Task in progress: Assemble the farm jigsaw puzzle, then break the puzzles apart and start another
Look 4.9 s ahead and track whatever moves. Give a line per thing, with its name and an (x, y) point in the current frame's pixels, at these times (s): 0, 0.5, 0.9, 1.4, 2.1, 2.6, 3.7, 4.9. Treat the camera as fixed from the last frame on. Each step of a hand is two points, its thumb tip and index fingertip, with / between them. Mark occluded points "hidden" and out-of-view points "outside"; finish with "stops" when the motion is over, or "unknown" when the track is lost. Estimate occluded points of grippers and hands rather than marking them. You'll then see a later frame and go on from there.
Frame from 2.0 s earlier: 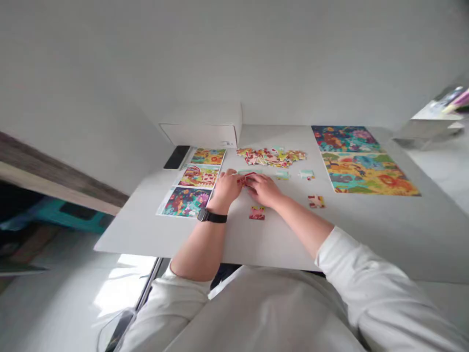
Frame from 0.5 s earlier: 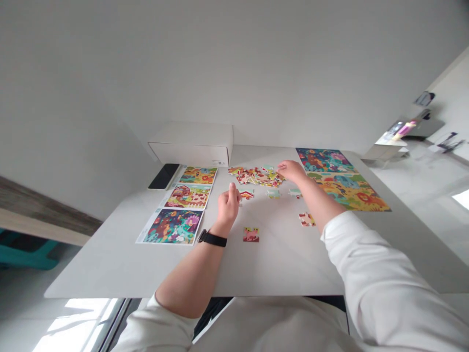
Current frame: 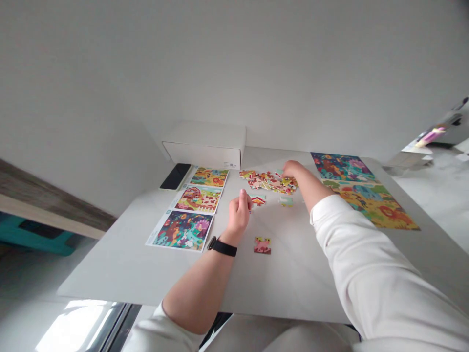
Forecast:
pale green sky puzzle piece: hidden (285, 168) (290, 197) (280, 204) (276, 205) (285, 192) (270, 197) (268, 198)
left hand: (244, 190)/(248, 211) (246, 189)/(253, 205) (269, 199)/(265, 198) (279, 210)/(270, 202) (274, 203)/(266, 204) (250, 187)/(249, 183) (255, 204)/(261, 200) (260, 206)/(264, 201)
right hand: (279, 181)/(283, 175) (289, 170)/(290, 167) (295, 196)/(295, 193) (284, 204)/(283, 200) (279, 213)/(276, 204) (288, 202)/(284, 196) (276, 203)/(269, 200) (283, 204)/(277, 196)

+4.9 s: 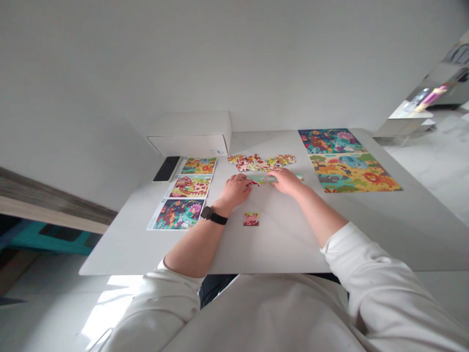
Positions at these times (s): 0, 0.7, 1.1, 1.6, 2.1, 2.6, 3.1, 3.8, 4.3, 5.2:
left hand: (249, 187)/(253, 183) (249, 187)/(253, 183) (249, 187)/(253, 182) (249, 188)/(252, 183) (248, 187)/(251, 182) (248, 185)/(251, 182) (239, 171)/(238, 182) (233, 171)/(231, 163) (233, 172)/(232, 164) (236, 171)/(236, 164)
right hand: (272, 184)/(266, 177) (270, 183)/(264, 180) (270, 183)/(265, 182) (285, 164)/(278, 159) (293, 182)/(292, 174) (295, 184)/(294, 176) (290, 174)/(293, 171) (262, 171)/(258, 158) (273, 163)/(271, 153) (267, 163)/(269, 163)

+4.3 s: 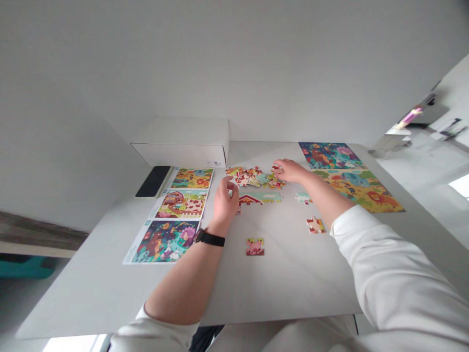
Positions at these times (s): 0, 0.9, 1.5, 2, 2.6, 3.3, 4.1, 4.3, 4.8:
pale green edge puzzle piece: (270, 178) (268, 180) (273, 204) (275, 204) (296, 186) (286, 197) (288, 197) (293, 198) (293, 198)
left hand: (234, 187)/(233, 179) (237, 187)/(237, 179) (274, 210)/(264, 200) (266, 201)/(259, 210) (264, 201)/(263, 205) (276, 209)/(277, 196) (281, 212)/(280, 200) stops
right hand: (275, 176)/(272, 165) (271, 178)/(272, 178) (276, 201)/(275, 204) (273, 211)/(269, 197) (299, 191)/(292, 183) (289, 198)/(283, 195) (290, 198)/(283, 193) (298, 198)/(294, 188) (300, 200)/(294, 192)

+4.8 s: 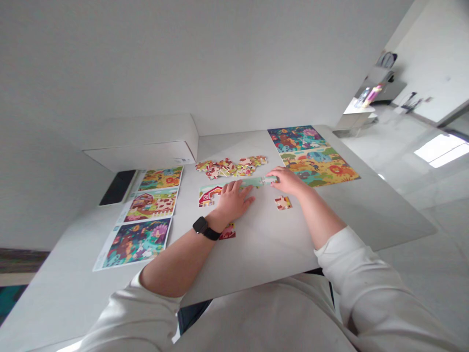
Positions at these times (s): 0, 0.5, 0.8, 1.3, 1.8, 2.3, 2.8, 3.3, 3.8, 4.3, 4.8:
left hand: (252, 197)/(251, 187) (252, 197)/(251, 186) (251, 197)/(251, 187) (212, 198)/(208, 181) (213, 201)/(211, 188) (214, 196)/(213, 184) (234, 236)/(238, 219) (234, 238)/(237, 228) (236, 236)/(238, 223) (227, 199)/(222, 212) (228, 199)/(228, 204)
right hand: (272, 184)/(265, 178) (269, 184)/(262, 182) (269, 184)/(262, 182) (269, 184)/(263, 182) (272, 183)/(265, 180) (281, 171)/(273, 166) (278, 200)/(277, 192) (280, 206)/(277, 198) (280, 205)/(276, 200) (277, 169)/(276, 168) (265, 163)/(265, 159)

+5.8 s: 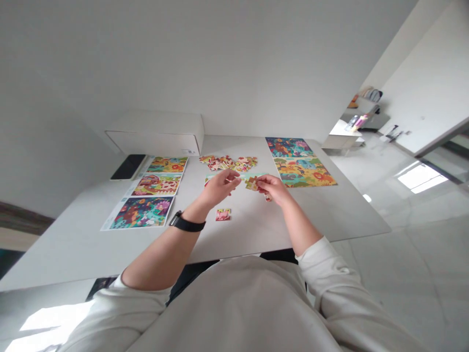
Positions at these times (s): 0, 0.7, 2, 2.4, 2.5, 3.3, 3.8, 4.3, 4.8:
yellow-green patterned puzzle piece: (251, 184) (246, 188) (253, 210) (254, 215) stops
left hand: (241, 180)/(239, 178) (242, 188)/(240, 190) (251, 207)/(249, 208) (250, 215)/(250, 213) (250, 216)/(251, 212) (251, 220)/(250, 214) (250, 220)/(254, 208) (256, 216)/(255, 204) (218, 169)/(225, 190)
right hand: (255, 183)/(256, 182) (250, 185)/(249, 186) (254, 208)/(256, 207) (257, 213)/(256, 210) (259, 213)/(256, 211) (256, 214)/(255, 211) (258, 205)/(256, 203) (261, 185)/(261, 187) (267, 170)/(266, 169)

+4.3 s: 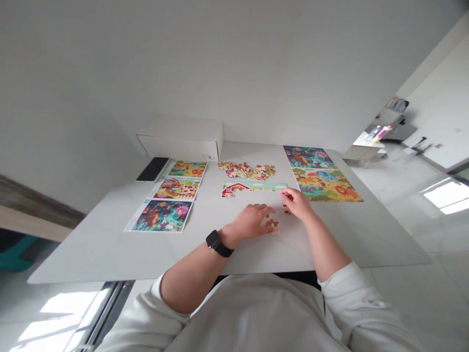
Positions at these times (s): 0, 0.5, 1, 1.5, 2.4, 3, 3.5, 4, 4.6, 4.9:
yellow and brown puzzle piece: hidden (270, 170) (270, 170) (274, 170) (276, 182) (264, 197) (263, 200) (262, 201) (254, 222) (253, 224)
left hand: (274, 229)/(274, 215) (242, 178)/(246, 200) (240, 179)/(244, 199) (239, 179)/(246, 196) (255, 187)/(251, 190) (257, 198)/(253, 200) (255, 199)/(253, 204) (248, 192)/(249, 184) (243, 231)/(246, 215) (243, 230)/(250, 222)
right hand: (280, 196)/(279, 197) (286, 179)/(284, 178) (273, 172)/(271, 167) (276, 172)/(278, 172) (279, 179)/(280, 178) (267, 196)/(267, 195) (264, 197)/(264, 196) (265, 199)/(261, 196) (256, 219)/(253, 217) (257, 222)/(253, 220)

